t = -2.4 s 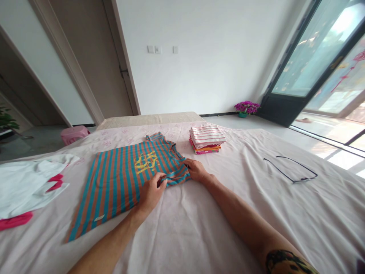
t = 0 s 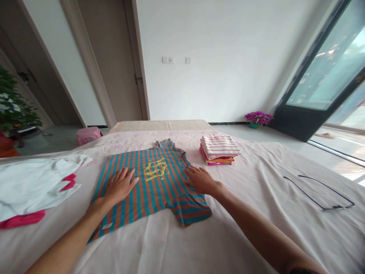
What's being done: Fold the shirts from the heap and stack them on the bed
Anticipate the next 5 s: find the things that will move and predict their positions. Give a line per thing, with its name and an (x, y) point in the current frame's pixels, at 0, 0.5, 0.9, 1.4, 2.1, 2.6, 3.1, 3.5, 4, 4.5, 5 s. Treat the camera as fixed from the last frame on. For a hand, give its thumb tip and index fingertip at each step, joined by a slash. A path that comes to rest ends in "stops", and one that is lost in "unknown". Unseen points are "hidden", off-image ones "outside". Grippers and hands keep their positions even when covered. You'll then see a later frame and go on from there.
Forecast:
left hand: (136, 179)/(134, 170) (128, 178)/(126, 168) (128, 177)/(126, 168) (132, 174)/(129, 169) (133, 168)/(129, 161) (142, 161)/(138, 156) (143, 162)/(142, 155) (121, 157)/(114, 154) (136, 177)/(136, 166) (121, 180)/(117, 171) (121, 211)/(130, 194)
right hand: (186, 181)/(185, 172) (166, 155)/(168, 149) (173, 154)/(176, 147) (172, 167)/(174, 158) (172, 167)/(174, 158) (172, 167)/(174, 158) (173, 168)/(173, 158) (172, 167)/(173, 158) (173, 167)/(173, 158) (173, 168)/(173, 158) (179, 176)/(177, 166)

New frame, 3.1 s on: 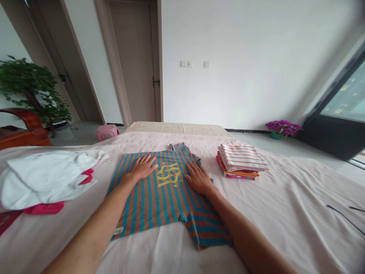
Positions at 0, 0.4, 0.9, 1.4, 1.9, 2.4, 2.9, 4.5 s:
teal and orange striped T-shirt: (160, 186) (158, 186) (160, 186) (159, 186) (157, 186) (159, 190) (158, 188) (167, 193)
left hand: (156, 165)/(155, 157) (135, 157)/(129, 154) (149, 181)/(149, 169) (134, 182)/(131, 172) (132, 217)/(142, 199) (102, 256)/(116, 238) (95, 239)/(108, 235) (119, 205)/(123, 194)
right hand: (187, 175)/(188, 165) (187, 175)/(188, 165) (187, 175)/(188, 165) (187, 176)/(188, 165) (193, 186)/(191, 174) (237, 244)/(220, 234) (220, 213)/(211, 214) (233, 208)/(221, 194)

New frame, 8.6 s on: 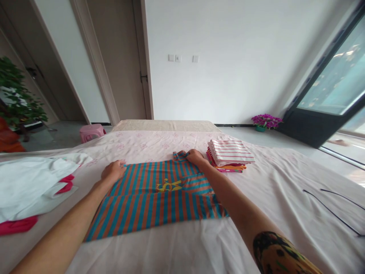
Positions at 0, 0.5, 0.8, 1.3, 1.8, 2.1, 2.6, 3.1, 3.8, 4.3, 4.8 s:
teal and orange striped T-shirt: (160, 193) (158, 201) (157, 204) (158, 205) (159, 206) (157, 205) (157, 205) (157, 207) (158, 208) (160, 209) (160, 203)
left hand: (125, 167)/(124, 164) (109, 199)/(112, 195) (102, 201)/(106, 197) (99, 213)/(106, 208) (103, 203)/(107, 199) (104, 198)/(106, 195) (101, 197)/(103, 194) (92, 211)/(96, 204) (90, 227)/(101, 222) (118, 208)/(120, 208) (141, 204)/(141, 188)
right hand: (188, 157)/(188, 157) (209, 189)/(199, 177) (216, 192)/(203, 187) (224, 204)/(209, 202) (210, 184)/(206, 181) (209, 170)/(200, 167) (209, 180)/(206, 180) (218, 204)/(213, 206) (228, 216)/(217, 215) (213, 191)/(203, 183) (196, 195)/(195, 181)

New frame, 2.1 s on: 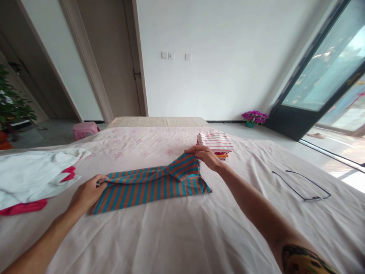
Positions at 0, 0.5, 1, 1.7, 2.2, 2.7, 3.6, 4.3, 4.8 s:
left hand: (106, 182)/(107, 180) (103, 181)/(104, 179) (97, 191)/(100, 186) (96, 203)/(105, 200) (119, 187)/(121, 188) (138, 186)/(138, 174) (100, 179)/(105, 172) (157, 197)/(160, 181) (136, 187)/(137, 175)
right hand: (194, 155)/(187, 153) (194, 163)/(192, 164) (201, 181)/(197, 183) (209, 189)/(200, 190) (197, 171)/(189, 166) (185, 177)/(184, 167) (185, 175)/(188, 165) (181, 183)/(178, 170) (182, 181)/(182, 169)

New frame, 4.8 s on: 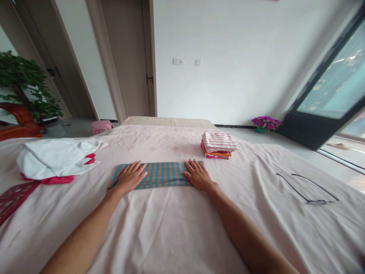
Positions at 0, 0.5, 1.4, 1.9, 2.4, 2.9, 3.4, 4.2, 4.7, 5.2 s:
teal and orange striped T-shirt: (160, 174) (161, 174) (162, 174) (161, 173) (161, 173) (171, 172) (180, 172) (180, 173) (179, 174) (161, 173)
left hand: (145, 173)/(146, 164) (141, 172)/(140, 163) (140, 173)/(140, 163) (121, 167)/(114, 165) (127, 169)/(122, 172) (155, 162)/(150, 161) (172, 166)/(168, 164) (167, 176)/(168, 166) unknown
right hand: (186, 173)/(186, 163) (201, 163)/(197, 160) (208, 163)/(203, 160) stops

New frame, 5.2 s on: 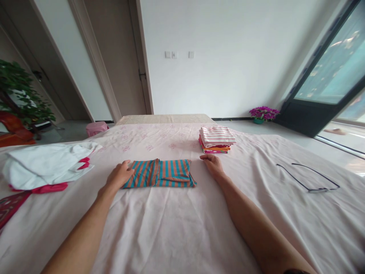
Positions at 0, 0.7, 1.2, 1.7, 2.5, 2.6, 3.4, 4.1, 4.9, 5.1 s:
teal and orange striped T-shirt: (159, 173) (160, 173) (159, 173) (159, 172) (174, 169) (174, 169) (178, 172) (174, 174) (178, 172) (178, 171)
left hand: (134, 168)/(132, 161) (162, 168)/(161, 160) (138, 169)/(135, 168) (139, 165)/(140, 162) (172, 165)/(172, 154) (166, 179)/(169, 159) (166, 183)/(176, 169) (166, 168)/(169, 161) (164, 173)/(169, 167) (169, 169)/(171, 164)
right hand: (206, 160)/(200, 157) (205, 162)/(199, 159) (188, 163)/(183, 157) (160, 182)/(156, 179) (176, 158)/(171, 163) (174, 164)/(172, 164) (192, 164)/(191, 158) (182, 172)/(181, 162) (191, 167)/(190, 156) (189, 163)/(188, 153)

